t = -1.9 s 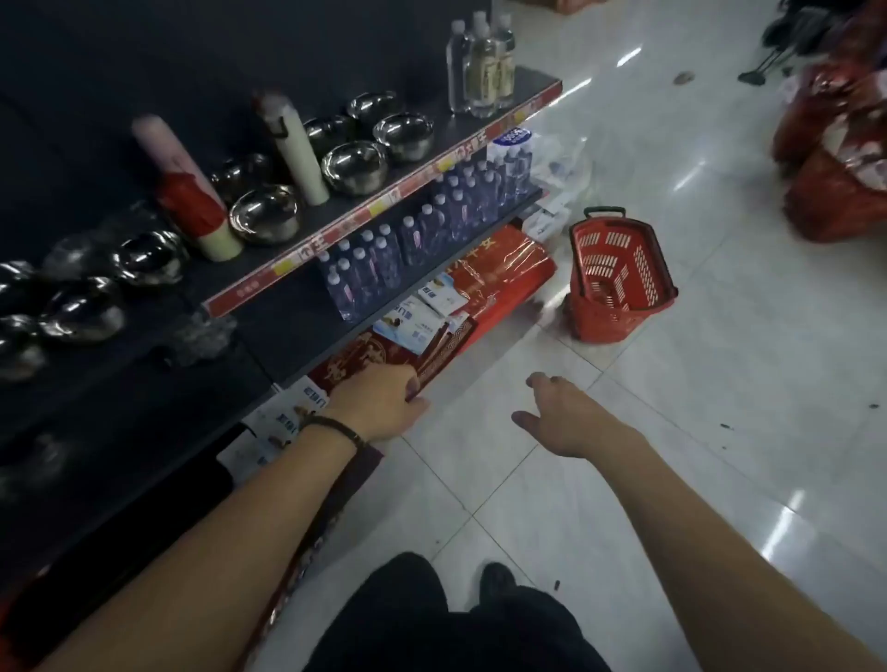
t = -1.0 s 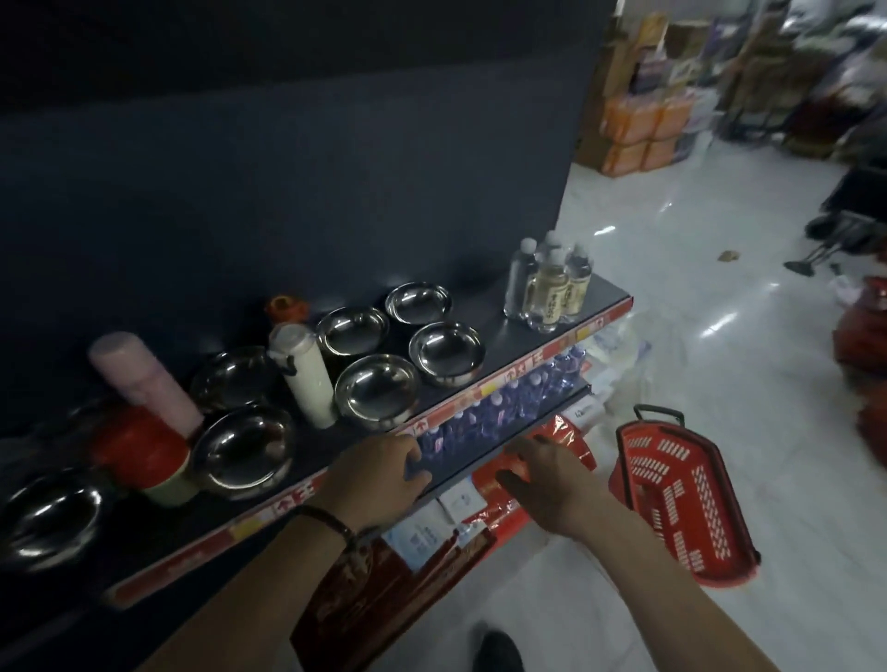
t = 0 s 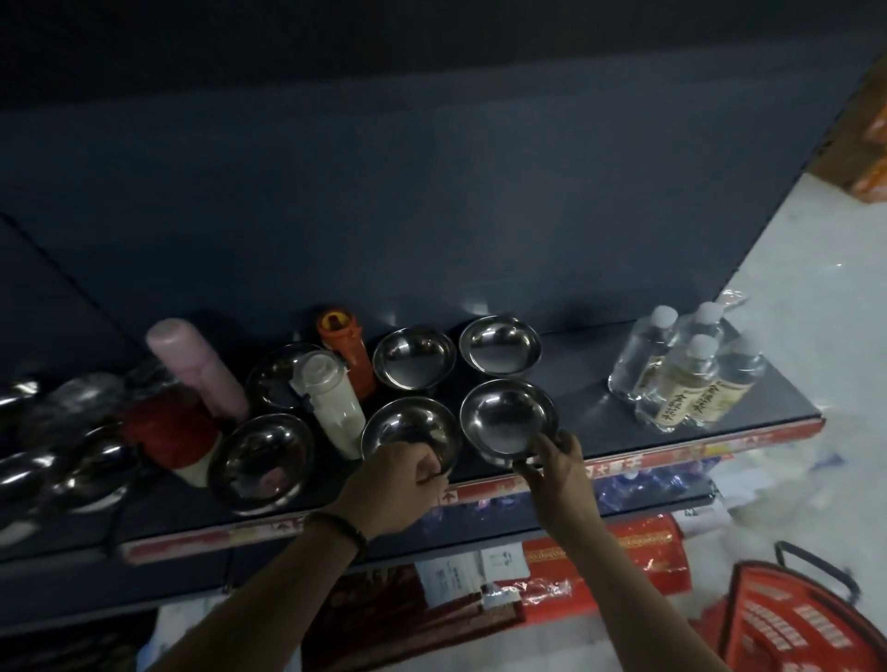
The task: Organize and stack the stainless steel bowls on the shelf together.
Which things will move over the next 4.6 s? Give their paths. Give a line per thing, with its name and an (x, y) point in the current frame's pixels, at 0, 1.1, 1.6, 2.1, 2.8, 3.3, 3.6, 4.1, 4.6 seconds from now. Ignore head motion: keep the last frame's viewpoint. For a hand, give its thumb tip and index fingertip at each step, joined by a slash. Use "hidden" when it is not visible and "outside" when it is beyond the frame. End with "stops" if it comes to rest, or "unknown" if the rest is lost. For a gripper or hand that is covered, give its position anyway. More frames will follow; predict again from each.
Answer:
stainless steel bowl: (507, 420) outside outside outside outside outside outside outside hidden
left hand: (445, 478)/(437, 474) outside outside outside outside outside outside outside outside
right hand: (517, 469)/(522, 439) outside outside outside outside outside outside outside outside

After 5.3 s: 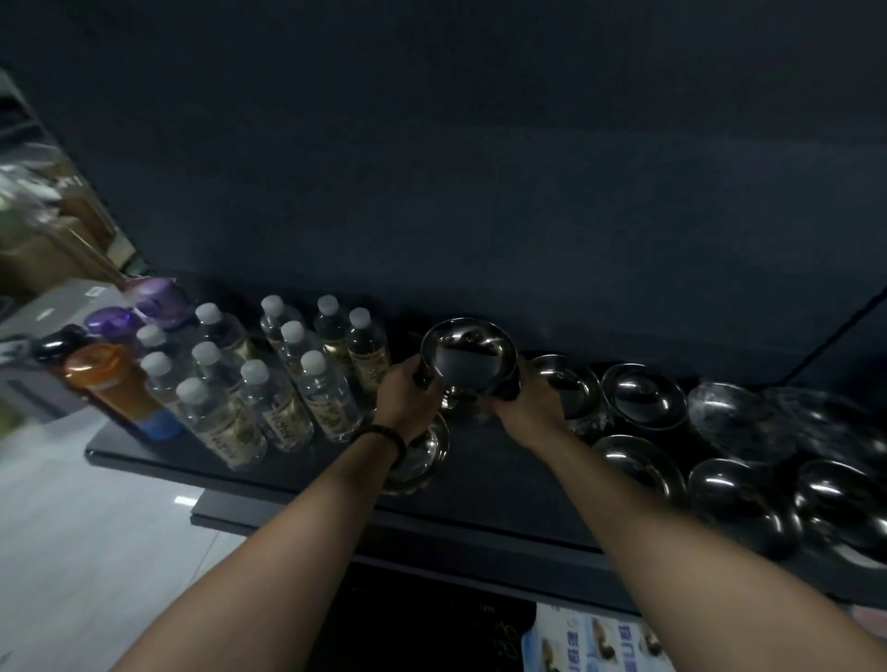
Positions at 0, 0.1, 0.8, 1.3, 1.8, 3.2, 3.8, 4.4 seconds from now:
stainless steel bowl: (413, 453) (413, 453) (413, 453) (394, 442) (477, 345) (470, 350) stops
stainless steel bowl: (639, 470) (639, 470) (639, 470) (639, 470) (639, 470) (639, 470) (641, 483) (588, 385)
left hand: (447, 374)/(440, 373) (450, 380)/(442, 377) (361, 472)/(350, 453) (351, 471)/(347, 436) (431, 364)/(436, 337) (573, 494)/(568, 472) (600, 492)/(604, 465) (542, 425)/(568, 393)
right hand: (479, 397)/(500, 364) (479, 398)/(498, 368) (420, 504)/(461, 451) (415, 509)/(434, 443) (497, 400)/(513, 368) (676, 566)/(689, 547) (651, 544)/(675, 497) (618, 438)/(623, 394)

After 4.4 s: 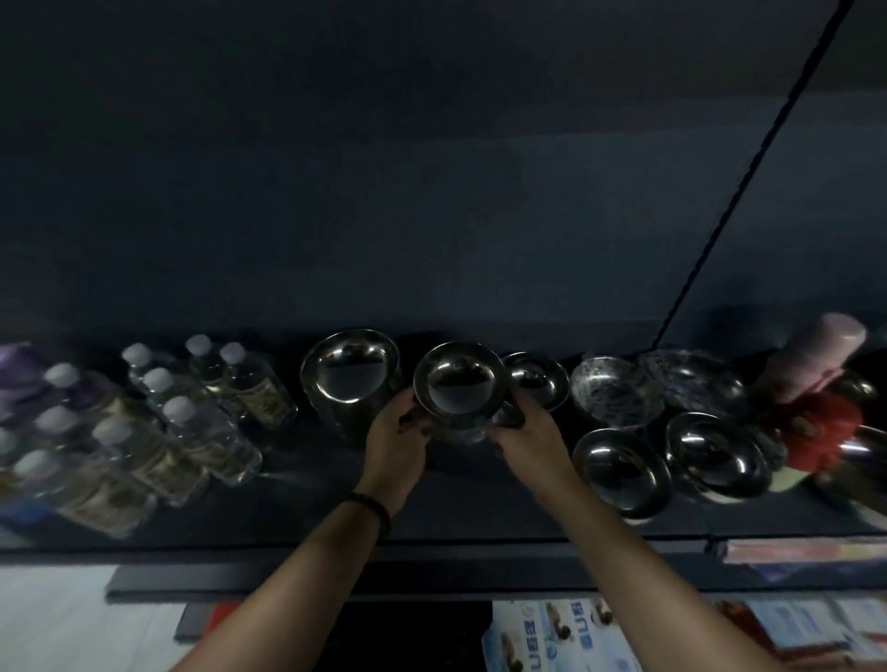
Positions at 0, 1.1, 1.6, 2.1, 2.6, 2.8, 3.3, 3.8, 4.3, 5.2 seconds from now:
stainless steel bowl: (621, 472) (621, 472) (621, 472) (623, 474) (526, 413) (477, 378) (448, 371) stops
stainless steel bowl: (717, 456) (717, 456) (717, 456) (717, 456) (717, 456) (717, 456) (717, 456) (717, 456) (717, 456) (698, 440)
left hand: (420, 429)/(440, 394) (453, 416)/(453, 397) (577, 489)/(565, 456) (592, 481)/(586, 453) (501, 452)/(498, 408) (457, 415)/(450, 376) (439, 403)/(438, 374) (461, 424)/(442, 387) (632, 481)/(619, 444) (677, 482)/(693, 426)
right hand: (482, 430)/(487, 386) (485, 413)/(486, 398) (652, 538)/(667, 511) (656, 526)/(672, 482) (556, 471)/(572, 422) (503, 422)/(512, 382) (480, 396)/(473, 375) (484, 406)/(485, 388) (729, 520)/(726, 493) (747, 489)/(768, 446)

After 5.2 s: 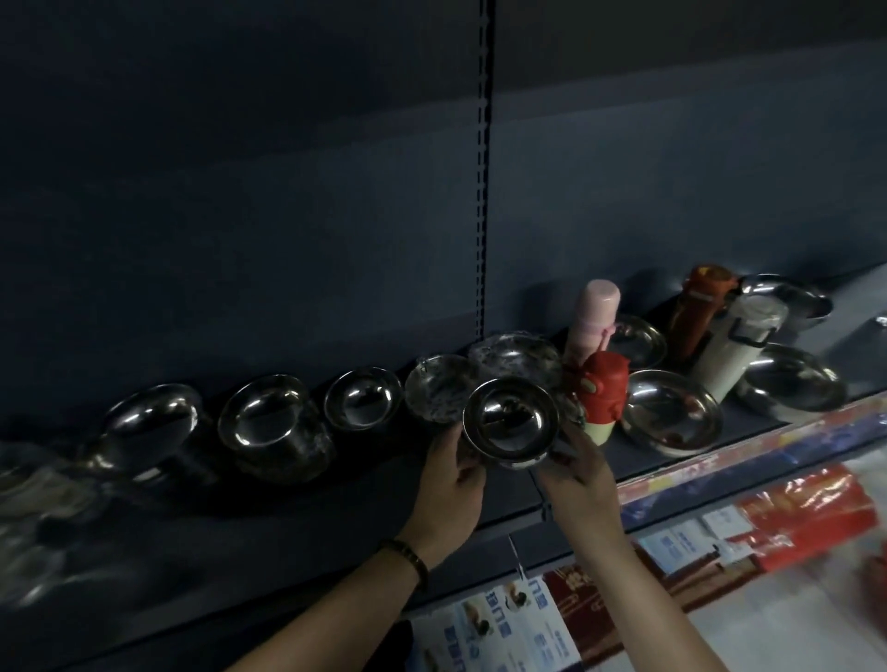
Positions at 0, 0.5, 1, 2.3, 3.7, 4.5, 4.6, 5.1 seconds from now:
stainless steel bowl: (511, 420) (365, 378) (358, 391) stops
stainless steel bowl: (669, 412) (669, 412) (669, 412) (669, 412) (669, 412) (689, 411) (700, 415) (596, 394)
left hand: (478, 469)/(483, 412) (335, 437)/(342, 391) (342, 432)/(343, 402) (342, 428)/(350, 409) (653, 476)/(631, 442) (670, 423)/(660, 415) (674, 433)/(666, 416) (547, 444)/(528, 411)
right hand: (531, 460)/(546, 415) (399, 419)/(388, 377) (390, 408)/(379, 395) (385, 399)/(387, 381) (710, 469)/(729, 437) (723, 451)/(733, 409) (735, 463)/(748, 414) (629, 477)/(667, 387)

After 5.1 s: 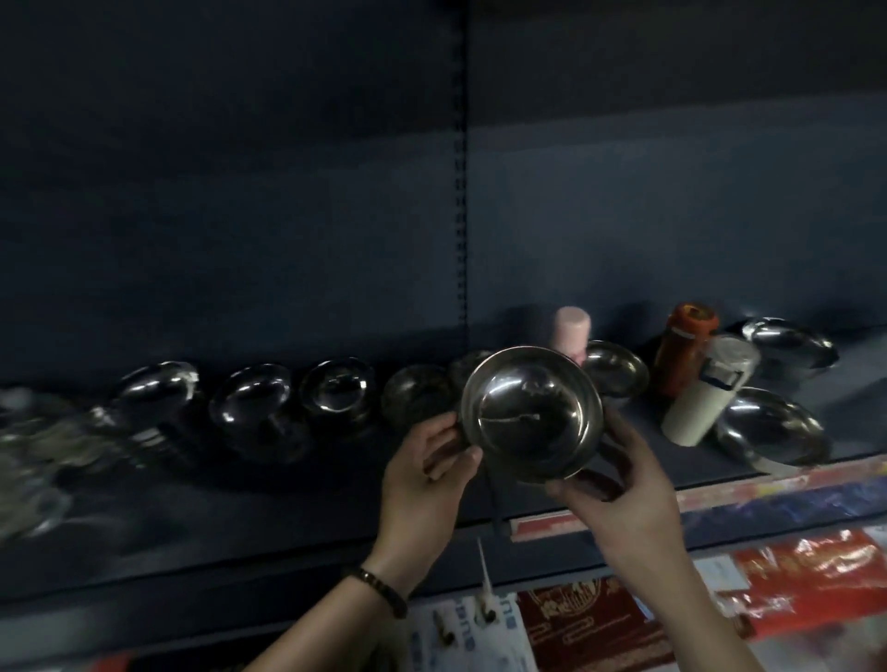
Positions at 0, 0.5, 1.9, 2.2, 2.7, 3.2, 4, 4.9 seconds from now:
stainless steel bowl: (531, 413) (220, 399) (154, 386) stops
stainless steel bowl: (613, 370) (613, 370) (613, 370) (613, 370) (613, 370) (613, 370) (639, 455) (634, 447)
left hand: (473, 452)/(462, 420) (138, 456)/(127, 419) (145, 449)/(134, 425) (345, 470)/(354, 447) (577, 472)/(576, 456) (597, 464)/(593, 445) (624, 492)/(596, 462) (598, 513)/(580, 444)
right hand: (542, 494)/(593, 413) (199, 464)/(243, 385) (205, 447)/(216, 414) (416, 474)/(416, 463) (632, 461)/(641, 440) (622, 424)/(621, 388) (664, 518)/(692, 463) (646, 525)/(692, 457)

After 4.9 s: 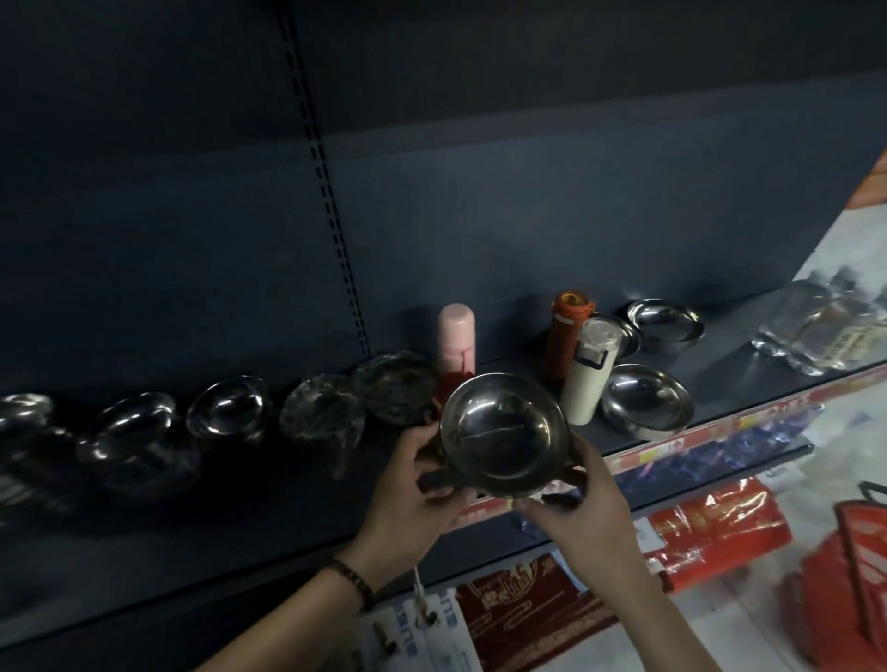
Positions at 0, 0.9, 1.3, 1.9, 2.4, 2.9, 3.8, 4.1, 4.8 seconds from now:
stainless steel bowl: (504, 432) outside outside outside outside hidden hidden hidden hidden
stainless steel bowl: (646, 400) (646, 400) (646, 400) (646, 400) (646, 400) (646, 400) (646, 400) (644, 401) (550, 413)
left hand: (472, 501)/(453, 436) outside outside outside (90, 489)/(96, 470) (491, 460)/(489, 444) (637, 447)/(621, 423) (640, 446)/(627, 428) (504, 412)/(516, 396)
right hand: (512, 505)/(553, 435) outside outside outside/(11, 420) (160, 496)/(162, 449) (549, 485)/(572, 453) (667, 443)/(672, 410) (662, 438)/(664, 430) (574, 478)/(589, 434)

